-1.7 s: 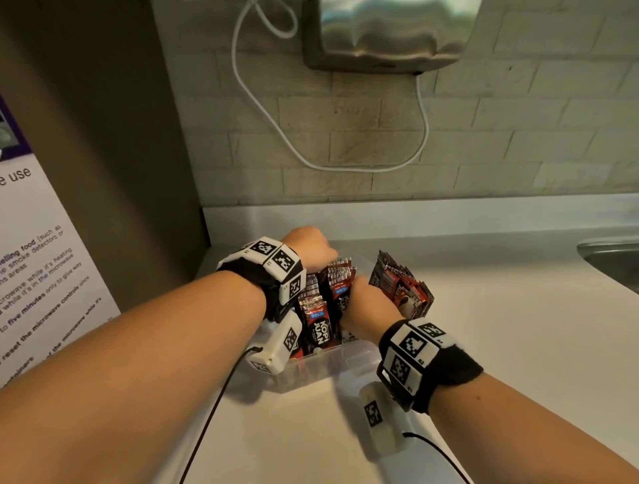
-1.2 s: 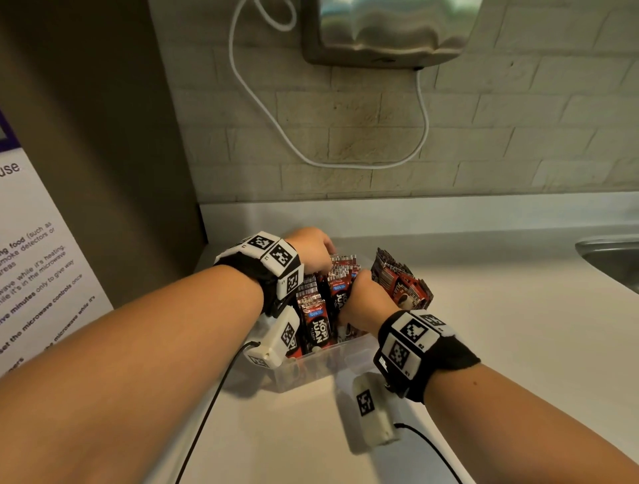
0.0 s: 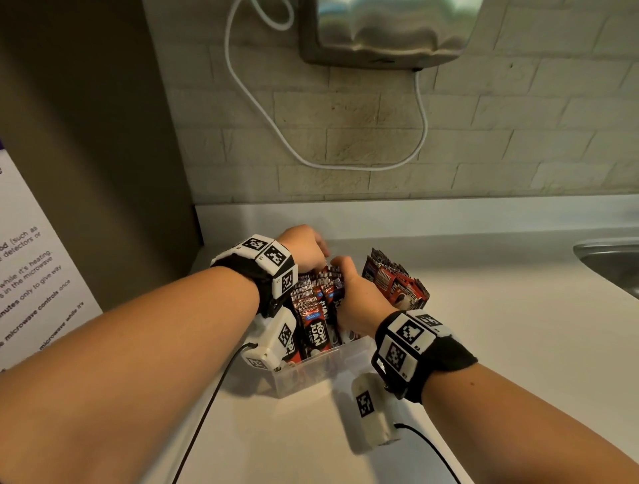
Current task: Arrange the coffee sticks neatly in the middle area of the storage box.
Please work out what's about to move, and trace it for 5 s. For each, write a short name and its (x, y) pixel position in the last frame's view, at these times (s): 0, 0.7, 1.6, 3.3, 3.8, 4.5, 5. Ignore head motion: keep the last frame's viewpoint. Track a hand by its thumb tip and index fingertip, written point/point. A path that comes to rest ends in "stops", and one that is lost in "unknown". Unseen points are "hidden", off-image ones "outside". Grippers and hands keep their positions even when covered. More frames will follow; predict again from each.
bunch of red and black coffee sticks: (392, 279) (392, 279) (392, 279) (396, 288) (396, 283) (399, 285) (398, 254)
stack of red and black coffee sticks: (329, 294) (320, 291) (313, 293) (314, 284) stops
left hand: (319, 266)/(329, 256) (306, 262)/(323, 258) (313, 256)/(308, 260) (388, 306)/(361, 264) (388, 293)/(367, 274) (386, 289)/(362, 276) (384, 293)/(361, 277)
right hand: (342, 310)/(329, 263) (330, 307)/(330, 249) (316, 307)/(317, 278) (389, 281)/(413, 263) (382, 275)/(409, 264) (378, 267)/(371, 268) (402, 240)/(386, 234)

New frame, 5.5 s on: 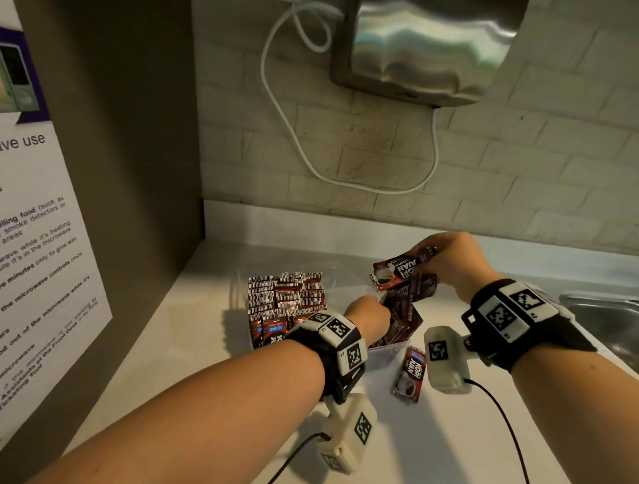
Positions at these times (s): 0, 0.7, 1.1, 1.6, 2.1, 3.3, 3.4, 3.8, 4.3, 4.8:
bunch of red and black coffee sticks: (406, 269) (476, 280) (474, 254) (369, 254) (345, 302) (316, 296) (319, 283) (297, 299) (321, 345) (317, 344)
small bunch of red coffee sticks: (401, 319) (401, 319) (401, 319) (401, 319) (401, 319) (401, 319) (401, 319) (401, 319) (378, 339) (393, 335)
Kopi Juan coffee stick: (409, 374) (409, 374) (409, 374) (409, 374) (423, 388) (381, 247) (336, 240) (292, 270) hidden hidden
Kopi Juan coffee stick: hidden (428, 295) (451, 362) (451, 362) (434, 367) (395, 251) (352, 263) (303, 298) hidden hidden
left hand: (379, 312)/(390, 320) (381, 309)/(377, 303) (430, 260)/(421, 286) (385, 242)/(391, 244) (370, 293)/(369, 288) (349, 258)/(348, 276) (355, 248)/(366, 261) (332, 286)/(337, 273) (348, 350)/(344, 332) (344, 346)/(337, 328)
right hand: (415, 268)/(411, 257) (485, 283)/(488, 271) (481, 264)/(489, 247) (445, 282)/(448, 275) (416, 372)/(436, 362) (373, 240)/(370, 227) (337, 247)/(332, 243) (335, 247)/(333, 259) (342, 348)/(333, 332) (379, 340)/(360, 342)

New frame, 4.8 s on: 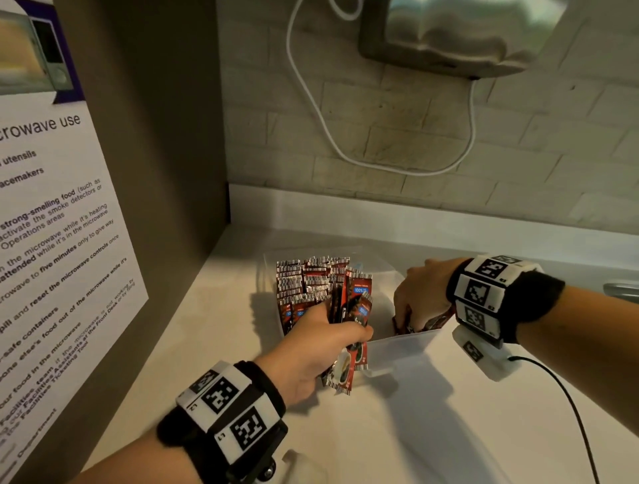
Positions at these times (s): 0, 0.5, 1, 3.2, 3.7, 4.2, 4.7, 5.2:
bunch of red and black coffee sticks: (346, 329) (328, 326) (327, 330) (257, 286) (285, 302) stops
small bunch of red coffee sticks: (427, 322) (426, 332) (425, 334) (447, 308) stops
Kopi Juan coffee stick: hidden hidden hidden (270, 262) (300, 278) (302, 279) stops
left hand: (375, 332)/(367, 313) (358, 331)/(353, 310) (362, 338)/(351, 313) (290, 290)/(292, 270) (313, 306)/(311, 287) (314, 309)/(313, 290) (312, 312)/(314, 295) (313, 311)/(317, 295)
right hand: (410, 327)/(389, 328) (400, 336)/(392, 329) (393, 339)/(385, 326) (370, 271)/(357, 281) unknown

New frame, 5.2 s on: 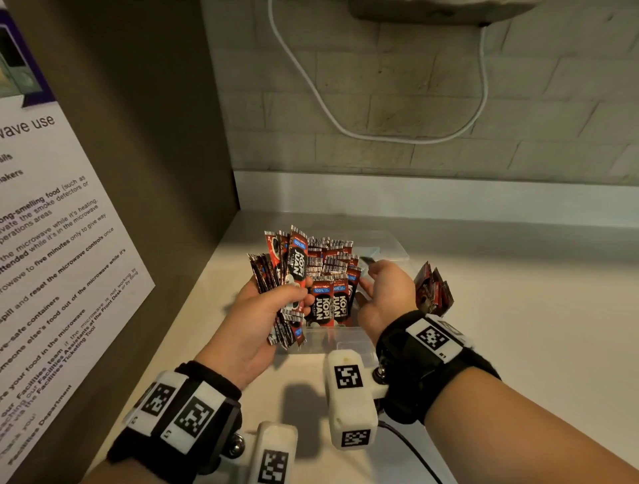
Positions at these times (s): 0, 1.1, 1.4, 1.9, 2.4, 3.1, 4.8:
bunch of red and black coffee sticks: (282, 285) (284, 280) (292, 280) (284, 287) (283, 288) (284, 288) (245, 260)
Kopi Juan coffee stick: (298, 262) (301, 255) (329, 253) (377, 257) (368, 259) stops
left hand: (306, 291)/(311, 275) (316, 287)/(313, 267) (334, 296)/(327, 267) (321, 288)/(313, 273) (317, 292)/(313, 280) (317, 293)/(313, 280) (269, 255)/(273, 240)
right hand: (368, 272)/(365, 261) (372, 242)/(373, 232) (319, 255)/(318, 261) (369, 260)/(363, 256) (365, 267)/(366, 268) (360, 252)/(388, 258) (362, 277)/(372, 272)

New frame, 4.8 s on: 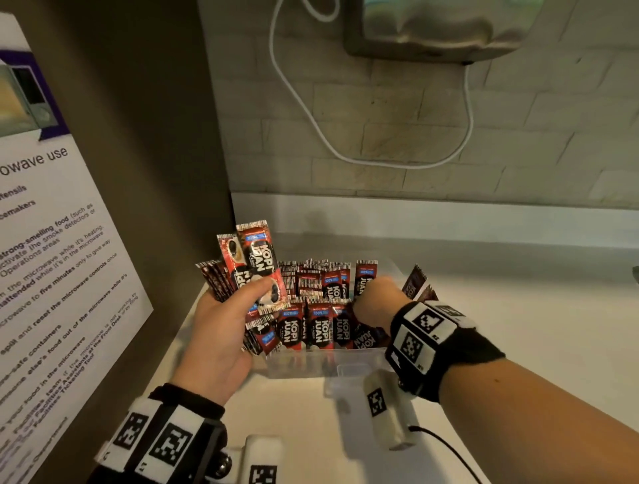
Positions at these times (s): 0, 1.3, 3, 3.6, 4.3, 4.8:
bunch of red and black coffee sticks: (248, 284) (251, 290) (250, 292) (250, 290) (243, 291) (267, 321)
left hand: (272, 279)/(274, 264) (276, 283)/(277, 265) (277, 284)/(276, 267) (277, 283)/(276, 264) (269, 282)/(269, 264) (293, 340)/(296, 316)
right hand: (360, 299)/(369, 293) (348, 295)/(335, 277) (357, 311)/(356, 306) (361, 292)/(345, 281) (326, 301)/(308, 283) (318, 320)/(312, 313)

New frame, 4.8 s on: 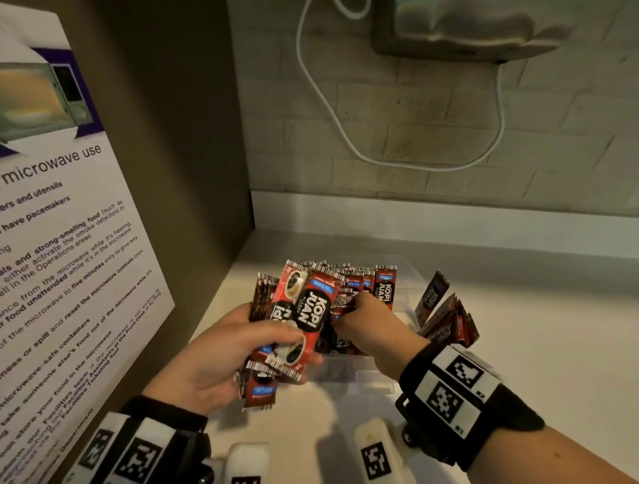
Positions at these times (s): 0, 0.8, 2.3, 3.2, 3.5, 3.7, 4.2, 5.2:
bunch of red and black coffee sticks: (289, 324) (282, 306) (294, 296) (297, 298) (298, 298) (299, 298) (296, 299) (313, 310)
left hand: (315, 345)/(318, 320) (303, 306)/(307, 290) (315, 295)/(320, 275) (318, 299)/(323, 280) (319, 299)/(324, 281) (320, 300)/(325, 281) (316, 298)/(321, 280) (335, 315)/(336, 294)
right hand: (338, 324)/(332, 317) (328, 330)/(326, 331) (413, 317)/(406, 318) (370, 336)/(373, 332) (376, 330)/(381, 311) (386, 309)/(382, 286) (376, 286)/(356, 267) (368, 329)/(372, 311)

